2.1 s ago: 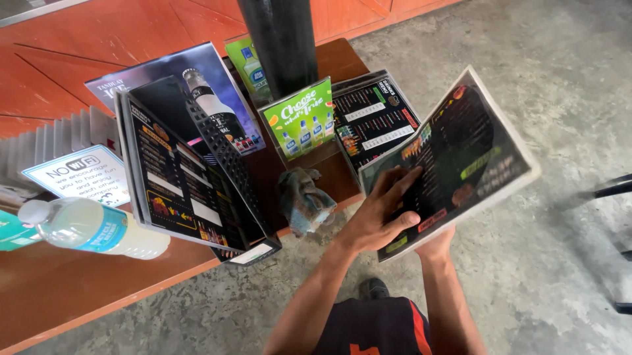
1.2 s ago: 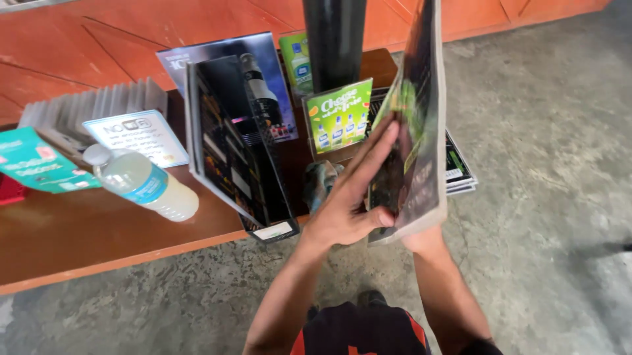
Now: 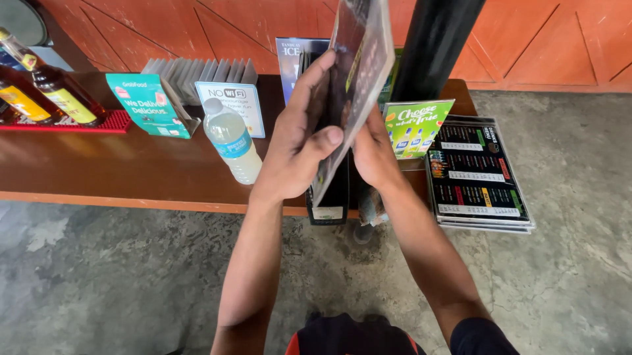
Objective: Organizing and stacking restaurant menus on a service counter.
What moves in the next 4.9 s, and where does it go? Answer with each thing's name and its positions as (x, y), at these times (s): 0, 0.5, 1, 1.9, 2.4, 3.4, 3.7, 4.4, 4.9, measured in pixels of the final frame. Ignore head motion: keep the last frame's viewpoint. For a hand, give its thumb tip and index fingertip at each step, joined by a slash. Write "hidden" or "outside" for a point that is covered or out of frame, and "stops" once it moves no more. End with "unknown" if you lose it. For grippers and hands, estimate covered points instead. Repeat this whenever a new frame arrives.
laminated black drinks menu: (351, 91) (333, 102) (317, 124) stops
laminated black drinks menu: (474, 170) (474, 170) (474, 170) (474, 170) (474, 170) (474, 170) (474, 170) (482, 185) (513, 182)
left hand: (340, 133)/(327, 65) (320, 148)/(321, 94) (314, 163)/(291, 104) (332, 184)/(270, 127) (421, 209)/(418, 161) (488, 219)/(483, 182) (478, 219)/(480, 199) (468, 229)/(486, 220) (498, 228)/(507, 192)
right hand: (351, 111)/(347, 87) (335, 129)/(330, 95) (329, 135)/(320, 114) (331, 143)/(329, 123) (437, 179)/(439, 148) (508, 224)/(507, 208) (504, 231)/(504, 218) (523, 228)/(508, 217) (505, 236)/(512, 226)

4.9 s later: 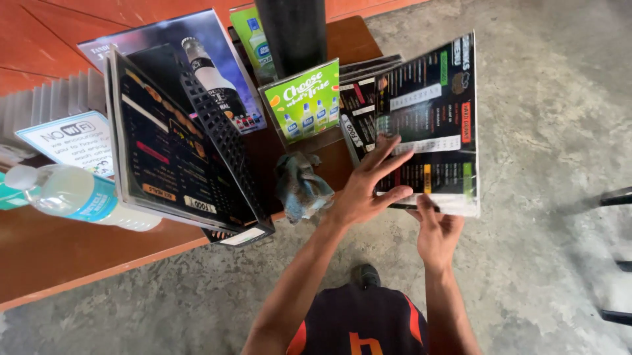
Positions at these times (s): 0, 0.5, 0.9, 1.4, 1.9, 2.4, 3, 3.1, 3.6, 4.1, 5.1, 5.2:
laminated black drinks menu: (427, 128) (434, 143) (461, 158) (445, 123) (350, 69) (267, 65) (204, 85) (204, 86) (202, 104) (203, 117) (205, 131) (205, 130)
left hand: (411, 196)/(411, 156) (411, 237)/(407, 142) (423, 258)/(443, 181) (405, 215)/(406, 146) (276, 202)/(255, 121) (157, 231)/(67, 143) (143, 210)/(77, 131) (147, 202)/(93, 134) (170, 207)/(100, 143) (173, 209)/(105, 146) (189, 190)/(111, 152) (186, 189)/(110, 154)
right hand: (422, 198)/(427, 185) (452, 202)/(432, 168) (450, 196)/(437, 174) (405, 175)/(416, 138) (299, 166)/(313, 110) (200, 172)/(193, 113) (190, 146)/(172, 137) (196, 138)/(172, 135) (191, 153)/(168, 124) (192, 167)/(170, 130) (185, 168)/(180, 142) (185, 170)/(182, 140)

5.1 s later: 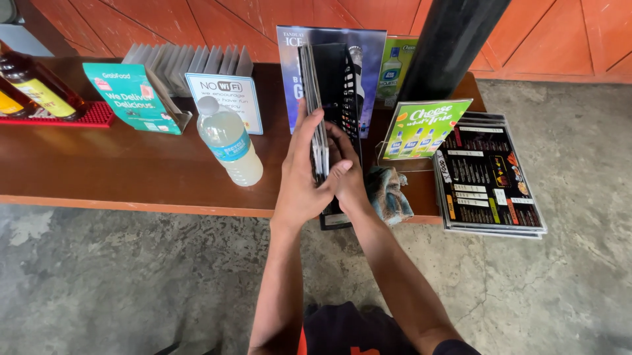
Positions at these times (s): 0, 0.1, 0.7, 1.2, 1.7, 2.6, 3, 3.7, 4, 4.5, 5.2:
laminated food menu with white price strips: (486, 177) (486, 177) (486, 177) (486, 177) (486, 177) (509, 174) (506, 174) (498, 176) (498, 177) (492, 177) (503, 168)
left hand: (349, 163)/(318, 110) (347, 161)/(317, 112) (335, 156)/(304, 120) (361, 200)/(283, 155) (472, 201)/(465, 174) (505, 220)/(497, 212) (504, 212)/(499, 212) (503, 226)/(503, 204) (494, 228)/(496, 204) (496, 225)/(493, 204) (494, 206)/(492, 201)
right hand: (327, 146)/(326, 123) (323, 147)/(325, 123) (331, 149)/(326, 126) (362, 165)/(357, 133) (478, 188)/(477, 162) (554, 225)/(550, 213) (558, 230)/(553, 220) (526, 230)/(535, 231) (534, 231)/(563, 234) (538, 230)/(549, 227) (539, 221)/(536, 212)

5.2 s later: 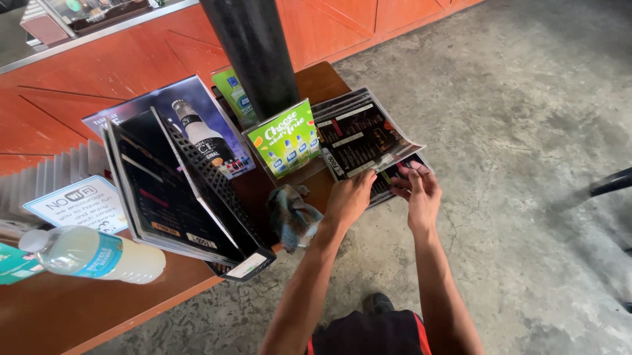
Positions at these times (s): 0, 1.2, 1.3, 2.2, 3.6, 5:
laminated food menu with white price strips: (367, 140) (360, 137) (348, 121) (342, 147) (183, 196) (143, 208)
left hand: (373, 179)/(370, 175) (370, 184)/(361, 139) (346, 185)/(349, 143) (275, 280)/(248, 211) (178, 316)/(145, 256) (182, 269)/(133, 270)
right hand: (415, 170)/(412, 163) (390, 233)/(379, 191) (389, 232)/(359, 195) (311, 230)/(306, 214) (219, 285)/(209, 251) (190, 234)/(179, 218)

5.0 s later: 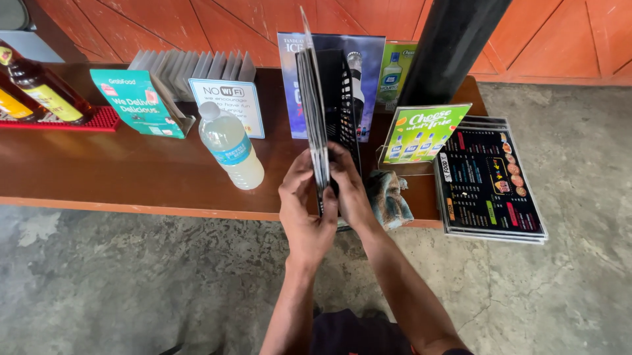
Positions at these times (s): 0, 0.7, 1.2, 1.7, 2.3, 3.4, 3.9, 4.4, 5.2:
laminated food menu with white price strips: (318, 123) (325, 127) (332, 129) stops
left hand: (328, 190)/(307, 168) (335, 190)/(312, 158) (344, 197)/(318, 171) (449, 217)/(456, 205) (493, 233)/(491, 209) (492, 235)/(481, 222) (488, 226)/(483, 222) (493, 223)/(485, 216) (489, 218)/(480, 214)
right hand: (334, 165)/(326, 146) (343, 158)/(331, 139) (365, 178)/(353, 141) (478, 182)/(450, 160) (500, 201)/(508, 184) (521, 233)/(525, 224) (534, 241)/(527, 239) (515, 231)/(507, 229) (515, 228)/(507, 224)

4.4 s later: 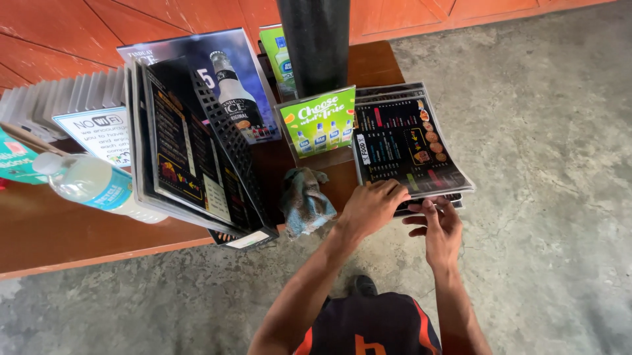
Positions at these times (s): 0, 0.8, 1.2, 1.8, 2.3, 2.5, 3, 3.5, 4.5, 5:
laminated food menu with round dish photos: (408, 150) (407, 148) (408, 151) (405, 153) (402, 156) (400, 156) stops
left hand: (406, 198)/(399, 192) (402, 193)/(394, 191) (408, 202)/(399, 196) (423, 211)/(414, 180) (427, 215)/(417, 186) (428, 213)/(416, 190) (425, 204)/(412, 190) (429, 203)/(416, 191) (419, 194)/(419, 189) (421, 197)/(419, 184)
right hand: (428, 201)/(424, 199) (428, 198)/(424, 194) (457, 195)/(472, 176) (462, 201)/(465, 183) (450, 199)/(458, 188) (450, 199)/(458, 187) (444, 197)/(454, 187) (449, 201)/(453, 186) (440, 187)/(444, 177) (440, 193)/(444, 175)

